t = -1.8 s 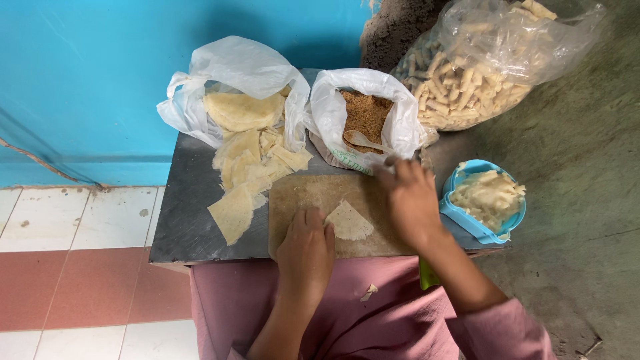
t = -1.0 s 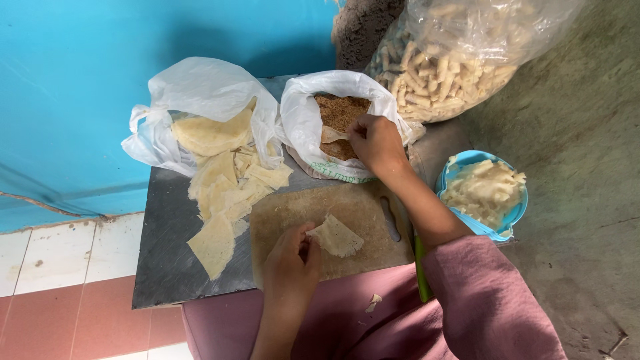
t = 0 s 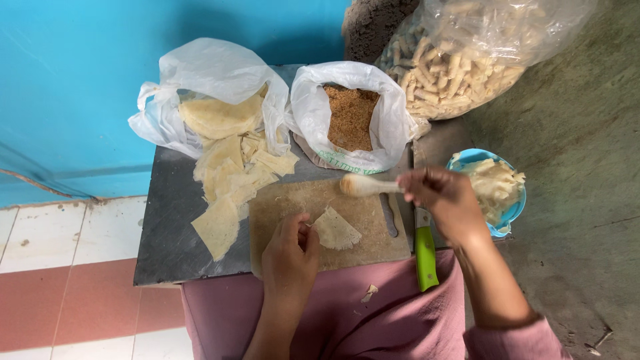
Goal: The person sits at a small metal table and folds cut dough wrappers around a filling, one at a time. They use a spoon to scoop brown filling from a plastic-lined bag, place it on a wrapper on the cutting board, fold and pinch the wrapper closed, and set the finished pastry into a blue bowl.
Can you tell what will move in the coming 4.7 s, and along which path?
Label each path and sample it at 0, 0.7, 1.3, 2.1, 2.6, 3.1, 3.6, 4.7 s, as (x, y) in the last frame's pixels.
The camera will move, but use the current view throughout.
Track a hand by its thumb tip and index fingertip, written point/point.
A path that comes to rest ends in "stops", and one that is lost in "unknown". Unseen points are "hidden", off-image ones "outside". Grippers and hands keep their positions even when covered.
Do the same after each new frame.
small translucent plastic spoon: (368, 185) (344, 234) (340, 115) (347, 126) stops
left hand: (313, 231)/(307, 217) (310, 236)/(304, 216) (318, 236)/(314, 220) (319, 239)/(316, 233) (316, 239)/(311, 222) (322, 250)/(324, 235) (332, 244)/(327, 239) (325, 231)/(322, 227)
right hand: (406, 185)/(400, 182) (374, 275)/(362, 253) (362, 143)/(355, 128) (348, 232)/(352, 228) (332, 232)/(333, 220) (345, 257)/(337, 240) (344, 241)/(348, 238) (338, 231)/(341, 225)

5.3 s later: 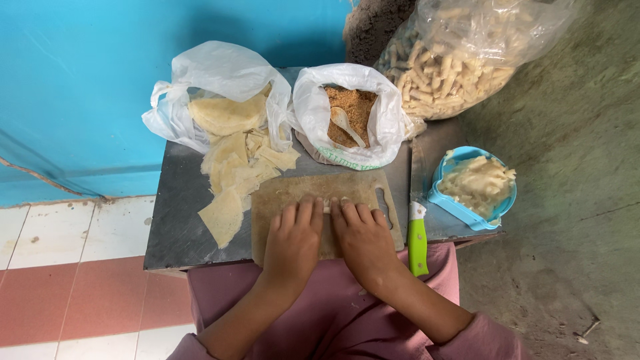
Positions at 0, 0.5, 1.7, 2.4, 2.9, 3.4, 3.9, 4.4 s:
triangular dough wrapper: (222, 217) (222, 217) (246, 199) (277, 201) (328, 192) (331, 214) (353, 223) (339, 242)
left hand: (314, 226)/(317, 200) (250, 199)/(250, 154) (224, 193)/(224, 187) (260, 208)/(259, 196) (217, 189)/(221, 181) (285, 209)/(279, 204) (350, 232)/(339, 227) (357, 240)/(361, 197)
right hand: (347, 231)/(337, 199) (338, 201)/(335, 183) (263, 206)/(254, 187) (271, 200)/(269, 194) (337, 187)/(333, 186) (353, 208)/(348, 197) (400, 228)/(397, 212) (491, 200)/(480, 192)

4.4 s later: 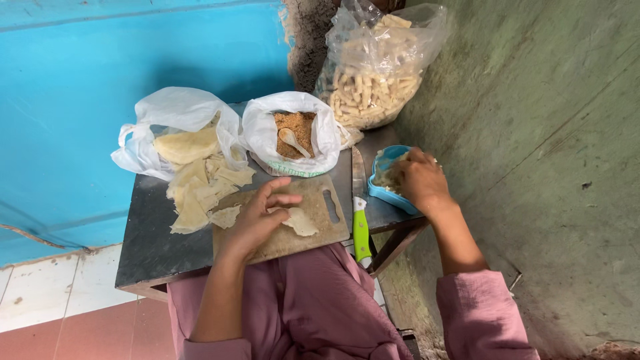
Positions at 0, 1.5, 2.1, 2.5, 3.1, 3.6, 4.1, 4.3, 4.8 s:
small translucent plastic spoon: (293, 142) (293, 142) (293, 142) (293, 142) (293, 142) (289, 138) (289, 142) (291, 142) (307, 178)
left hand: (288, 214)/(289, 180) (260, 228)/(254, 227) (261, 231)/(253, 232) (289, 200)/(281, 201) (263, 225)/(254, 214) (261, 222)/(253, 211) (262, 220)/(256, 212) (261, 220)/(256, 212) (257, 225)/(253, 213)
right hand: (405, 174)/(398, 170) (297, 225)/(280, 215) (313, 227)/(289, 204) (393, 225)/(398, 194) (298, 155)/(300, 151) (295, 151)/(300, 143) (291, 130)/(289, 128) (296, 127)/(295, 132) (328, 169)/(323, 169)

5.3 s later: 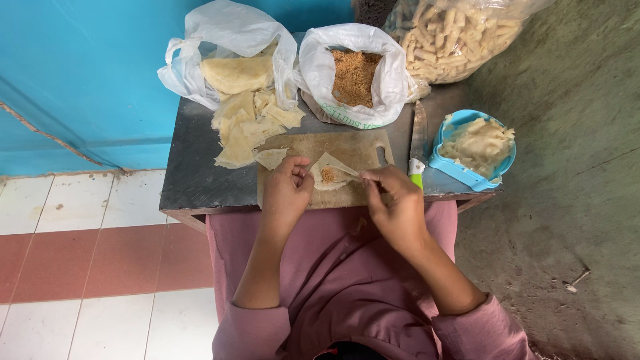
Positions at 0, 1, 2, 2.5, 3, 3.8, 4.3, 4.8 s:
small translucent plastic spoon: (343, 173) (357, 96) stops
left hand: (309, 175)/(307, 161) (319, 182)/(319, 177) (322, 182)/(323, 171) (327, 190)/(325, 179) (326, 171)/(319, 167) (321, 181)/(319, 170) (318, 170)/(318, 166) (323, 166)/(316, 165)
right hand: (368, 181)/(366, 174) (347, 173)/(353, 168) (339, 179)/(335, 172) (340, 182)/(341, 176) (336, 176)/(341, 172) (334, 183)/(335, 173) (334, 167)/(337, 164) (336, 169)/(339, 165)

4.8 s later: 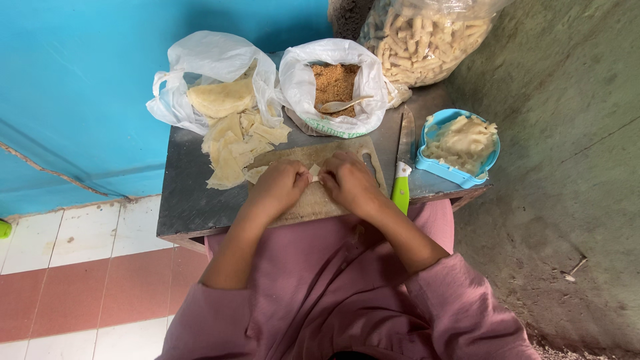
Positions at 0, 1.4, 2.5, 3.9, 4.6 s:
triangular dough wrapper: (314, 175) (306, 159) hidden hidden hidden
triangular dough wrapper: hidden hidden hidden (214, 159) (298, 185)
left hand: (311, 176)/(305, 175) (254, 166)/(246, 133) (211, 159)/(204, 143) (180, 163)/(180, 158) (282, 180)/(291, 167)
right hand: (323, 178)/(326, 174) (313, 157)/(314, 148) (264, 119)/(265, 118) (217, 147)/(214, 146) (308, 185)/(309, 178)

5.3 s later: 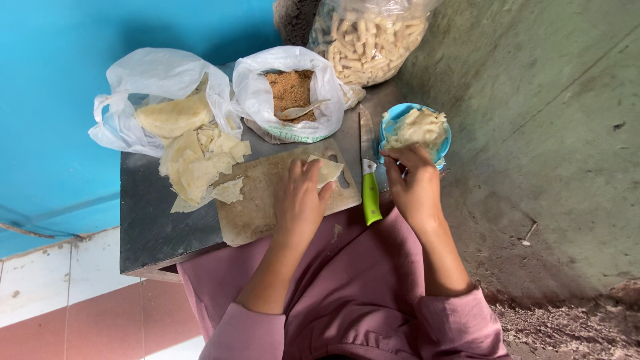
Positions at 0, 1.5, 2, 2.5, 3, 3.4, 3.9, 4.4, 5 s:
triangular dough wrapper: (326, 171) (292, 145) (292, 145) (292, 145) (292, 145) (297, 142) (311, 138) (299, 150) (300, 144)
left hand: (328, 183)/(316, 165) (270, 147)/(265, 132) (276, 129)/(270, 117) (282, 134)/(276, 123) (282, 147)/(266, 132) (288, 143)/(279, 130) (304, 129)/(297, 112) (284, 150)/(279, 138) (292, 145)/(283, 141)
right hand: (388, 162)/(384, 152) (387, 102)/(381, 104) (396, 106)/(386, 108) (378, 119)/(391, 115) (392, 116)/(395, 99) (333, 121)/(317, 108) (401, 119)/(391, 115) (387, 114)/(391, 123) (377, 111)/(386, 100)

